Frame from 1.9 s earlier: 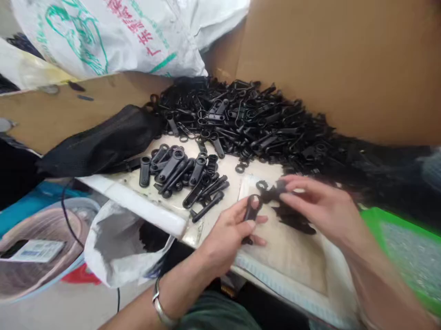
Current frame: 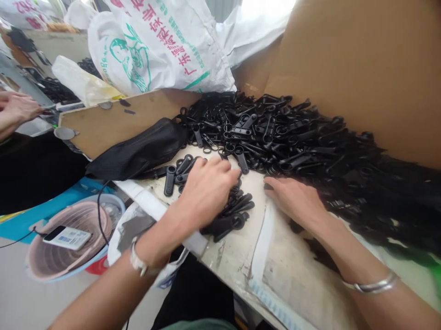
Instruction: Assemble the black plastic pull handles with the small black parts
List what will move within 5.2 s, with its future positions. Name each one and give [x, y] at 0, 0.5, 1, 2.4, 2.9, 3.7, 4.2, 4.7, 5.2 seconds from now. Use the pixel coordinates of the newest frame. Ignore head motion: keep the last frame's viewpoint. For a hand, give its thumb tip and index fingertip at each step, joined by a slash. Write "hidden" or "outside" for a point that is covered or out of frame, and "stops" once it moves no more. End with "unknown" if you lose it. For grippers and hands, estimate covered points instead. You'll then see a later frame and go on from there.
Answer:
black ring-ended pull handle: hidden hidden [278, 248] [289, 271] [288, 271] hidden hidden hidden [222, 223]
small black round insert: hidden hidden [328, 288] [303, 263] [299, 271] hidden hidden hidden hidden
black ring-ended pull handle: hidden hidden hidden hidden hidden hidden [290, 130] [337, 232] [298, 247]
left hand: [234, 179]/[234, 180] [247, 158]/[247, 164] [313, 257]/[293, 242] [304, 298]/[307, 254] [312, 293]/[326, 295] [224, 205]/[237, 193] [227, 191]/[227, 179] [266, 218]/[273, 201] [305, 253]/[300, 252]

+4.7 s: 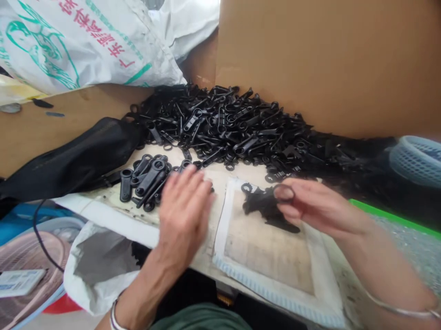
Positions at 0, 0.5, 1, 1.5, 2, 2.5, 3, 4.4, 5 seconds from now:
black ring-ended pull handle: [270, 197] [244, 218] [245, 226] [244, 230] [244, 226] [249, 231] [251, 239] [246, 240] hidden
small black round insert: hidden hidden [263, 211] [253, 214] [255, 212] [260, 221] [263, 227] hidden hidden
bunch of loose black plastic parts: [274, 213] [274, 213] [274, 213] [274, 213] [274, 213] [274, 213] [274, 213] [274, 213] [261, 198]
left hand: [214, 199]/[220, 184] [247, 221]/[247, 221] [260, 243]/[262, 207] [266, 245]/[264, 205] [257, 240]/[255, 203] [258, 250]/[258, 207] [264, 262]/[268, 219] [234, 247]/[252, 234] [191, 195]/[196, 179]
right hand: [289, 183]/[289, 197] [243, 181]/[245, 183] [270, 214]/[271, 211] [261, 226]/[257, 224] [257, 222]/[256, 207] [261, 225]/[259, 214] [260, 231]/[263, 221] [249, 237]/[247, 259] [252, 210]/[253, 193]

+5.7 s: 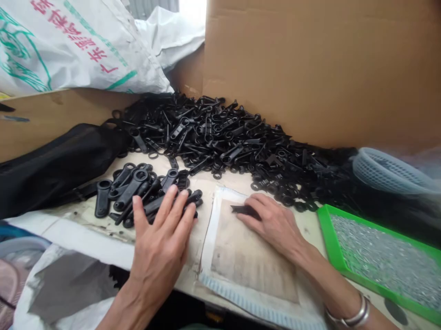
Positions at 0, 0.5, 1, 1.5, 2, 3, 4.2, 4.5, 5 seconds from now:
bunch of loose black plastic parts: [246, 212] [242, 190] [242, 183] hidden hidden hidden hidden hidden hidden
black ring-ended pull handle: hidden hidden hidden [206, 171] [226, 204] [268, 294] [242, 256] stops
handful of small black plastic parts: hidden hidden hidden hidden hidden hidden [273, 193] [265, 219] [272, 220]
left hand: [193, 219]/[199, 208] [187, 224]/[199, 214] [190, 219]/[199, 211] [195, 228]/[200, 221] [197, 229]/[202, 222] [285, 287]/[287, 297] [253, 257]/[252, 233] [251, 254]/[251, 232] [249, 252]/[248, 231]
right hand: [240, 215]/[244, 209] [236, 191]/[240, 192] [230, 168]/[230, 166] [218, 168]/[208, 166] [237, 194]/[227, 195] [287, 259]/[270, 234] [271, 198]/[267, 189] [277, 218]/[267, 206] [291, 197]/[292, 193]

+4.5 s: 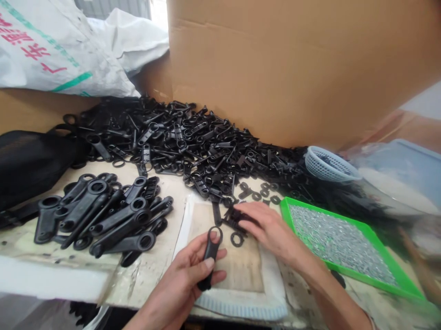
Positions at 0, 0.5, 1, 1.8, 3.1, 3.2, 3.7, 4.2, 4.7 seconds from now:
black ring-ended pull handle: [209, 258] [208, 257] [205, 261] [203, 269] [200, 267] [186, 265] [82, 233] [91, 195] hidden
small black round insert: hidden hidden hidden [261, 215] [205, 261] [190, 258] [90, 225] hidden hidden
left hand: [217, 256]/[218, 234] [215, 254]/[216, 233] [215, 263]/[216, 236] [213, 275]/[215, 243] [196, 281]/[215, 269] [187, 274]/[202, 252] [83, 230]/[96, 207] [102, 198]/[106, 180] [192, 196]/[201, 195]
right hand: [243, 216]/[235, 205] [257, 195]/[259, 191] [265, 220]/[260, 215] [261, 226]/[259, 213] [204, 277]/[209, 292] [191, 266]/[198, 301] [267, 244]/[264, 242] [235, 211]/[233, 207] [252, 219]/[250, 207]

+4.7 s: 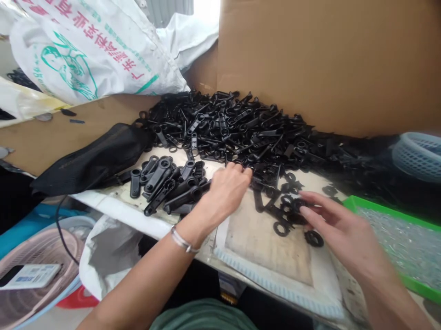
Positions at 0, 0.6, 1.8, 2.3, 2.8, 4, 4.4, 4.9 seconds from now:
black ring-ended pull handle: hidden [232, 200] [237, 200] [243, 202] [230, 227] [249, 237] [259, 257] [146, 165]
small black round insert: [298, 210] [291, 217] [269, 208] [271, 223] [273, 238] [255, 229] [264, 254] [150, 164]
black ring-ended pull handle: hidden hidden hidden [238, 222] [238, 222] [238, 222] [238, 222] [246, 216]
left hand: [237, 177]/[244, 179] [234, 205]/[240, 199] [238, 211]/[241, 201] [239, 214]/[237, 195] [243, 230]/[246, 217] [258, 250]/[267, 223] [260, 260]/[268, 238] [153, 169]/[147, 152]
right hand: [303, 207]/[300, 196] [297, 223]/[293, 209] [262, 209]/[269, 206] unknown

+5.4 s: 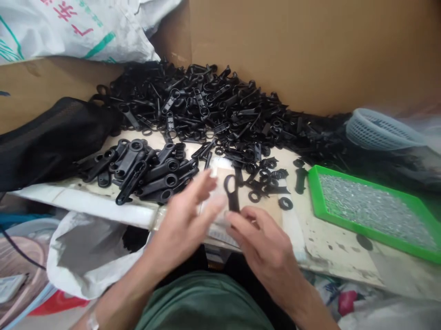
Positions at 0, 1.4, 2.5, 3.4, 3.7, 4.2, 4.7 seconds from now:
black ring-ended pull handle: [233, 196] [230, 221] [113, 153] hidden hidden hidden hidden
black ring-ended pull handle: [203, 167] [203, 167] [204, 162] [232, 216] [228, 216] [227, 218] [231, 209]
small black round insert: hidden hidden hidden [275, 179] [270, 186] [240, 200] [237, 200]
left hand: [217, 189]/[214, 173] [248, 235]/[252, 207] [107, 156]/[113, 145] [253, 213]/[248, 201] [248, 220]/[244, 202] [252, 223]/[258, 195] [244, 219]/[247, 194]
right hand: [237, 229]/[224, 216] [249, 222]/[244, 212] [201, 174]/[201, 180] [281, 173]/[277, 174] [275, 191]/[275, 188] [247, 205]/[240, 194] [246, 211]/[238, 198]

